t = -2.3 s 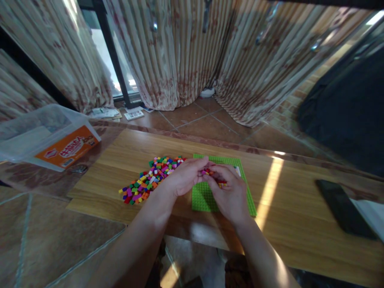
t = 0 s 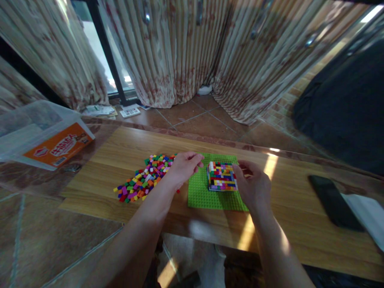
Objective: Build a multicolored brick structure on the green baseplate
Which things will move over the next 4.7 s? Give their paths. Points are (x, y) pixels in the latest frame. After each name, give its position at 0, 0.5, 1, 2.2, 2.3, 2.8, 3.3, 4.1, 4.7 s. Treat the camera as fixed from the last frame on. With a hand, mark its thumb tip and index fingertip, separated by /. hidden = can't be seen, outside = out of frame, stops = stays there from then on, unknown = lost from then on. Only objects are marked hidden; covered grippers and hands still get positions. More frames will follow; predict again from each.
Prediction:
small red brick: hidden hidden hidden (221, 165) (231, 162) (239, 163) (240, 164) (230, 170) (231, 170)
left hand: (202, 156)/(205, 163) (200, 155)/(205, 161) (203, 162)/(210, 160) (211, 164)/(215, 160) (206, 164)/(211, 159) (200, 161)/(206, 158) (198, 157)/(203, 159) (201, 158)/(205, 156) (201, 161)/(204, 155)
right hand: (235, 165)/(237, 164) (227, 165)/(229, 164) (231, 165)/(233, 161) (224, 168)/(222, 166) (232, 166)/(230, 164) (239, 167)/(238, 162) (239, 167)/(238, 163) (230, 173)/(231, 170) (229, 172)/(231, 169)

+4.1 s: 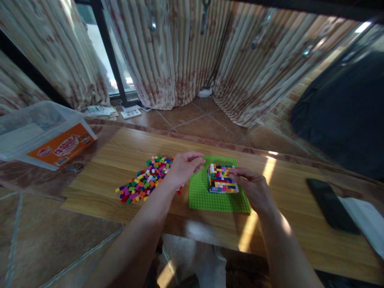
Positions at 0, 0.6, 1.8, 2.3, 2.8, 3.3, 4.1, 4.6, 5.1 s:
left hand: (203, 160)/(206, 158) (202, 163)/(205, 158) (200, 160)/(203, 156) (200, 156)/(202, 162) (197, 160)/(201, 160) (197, 159)/(199, 166) (200, 160)/(201, 162) stops
right hand: (230, 175)/(231, 172) (230, 174)/(232, 172) (239, 168)/(236, 164) (236, 169)/(235, 165) (235, 173)/(230, 171) (234, 173)/(229, 172) (235, 174)/(229, 174) (234, 173)/(231, 170) (231, 168)/(230, 168)

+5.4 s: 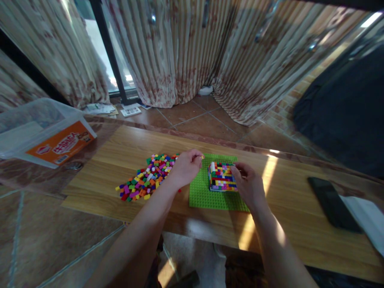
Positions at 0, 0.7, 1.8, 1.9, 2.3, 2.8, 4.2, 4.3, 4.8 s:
small yellow brick: (203, 157) (210, 161) (235, 166) (236, 165) (238, 167) (235, 170) (233, 169) (233, 170) hidden
left hand: (200, 159)/(203, 164) (210, 163)/(213, 167) (220, 173)/(227, 172) (220, 174)/(226, 173) (220, 173)/(223, 173) (217, 171)/(219, 171) (215, 171)/(217, 173) stops
right hand: (231, 166)/(231, 166) (235, 166)/(232, 165) (240, 167)/(236, 164) (240, 167)/(238, 163) (237, 169)/(238, 167) stops

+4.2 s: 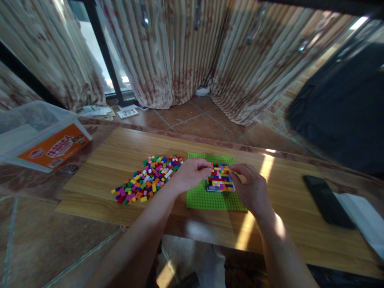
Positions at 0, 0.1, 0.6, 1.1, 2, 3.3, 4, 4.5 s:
small pink brick: (212, 167) (212, 167) (212, 167) (211, 167) (212, 168) (221, 169) (224, 170) (221, 172)
right hand: (233, 172)/(228, 169) (233, 172)/(227, 170) (233, 172)/(232, 167) (232, 170)/(232, 167) (233, 170)/(231, 170) (226, 171)/(223, 172) (228, 173)/(226, 172) (222, 174)/(222, 175)

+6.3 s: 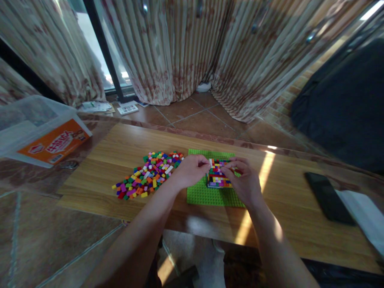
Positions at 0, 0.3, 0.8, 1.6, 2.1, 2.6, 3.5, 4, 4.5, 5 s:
left hand: (209, 166)/(209, 172) (209, 166)/(209, 172) (210, 167)/(209, 173) (210, 166)/(209, 173) (210, 166)/(209, 173) (209, 166)/(209, 173) (206, 163)/(207, 168) (154, 128)/(155, 134) (143, 128)/(144, 135) (151, 131)/(150, 137)
right hand: (223, 166)/(223, 170) (222, 167)/(223, 170) (222, 168)/(223, 170) (222, 168)/(222, 170) (222, 168)/(222, 169) (222, 168)/(222, 170) (223, 166)/(223, 167) (174, 187)/(172, 173) (170, 173)/(167, 168) (169, 172)/(170, 172)

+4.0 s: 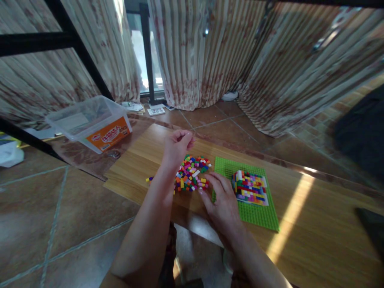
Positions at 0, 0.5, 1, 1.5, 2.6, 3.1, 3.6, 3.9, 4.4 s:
small white brick: hidden hidden (195, 173) (193, 175) (257, 183) (273, 176) (251, 176) (251, 175) hidden
left hand: (193, 132)/(192, 138) (184, 131)/(183, 137) (190, 134)/(187, 140) (198, 139)/(194, 142) (226, 154)/(221, 157) (224, 154)/(221, 157) stops
right hand: (202, 190)/(202, 177) (197, 176)/(194, 170) (196, 175)/(196, 174) (195, 176)/(193, 176) (260, 184)/(256, 186) (273, 175)/(268, 171) (253, 175)/(255, 167) (253, 175)/(254, 167) (261, 177)/(254, 170)

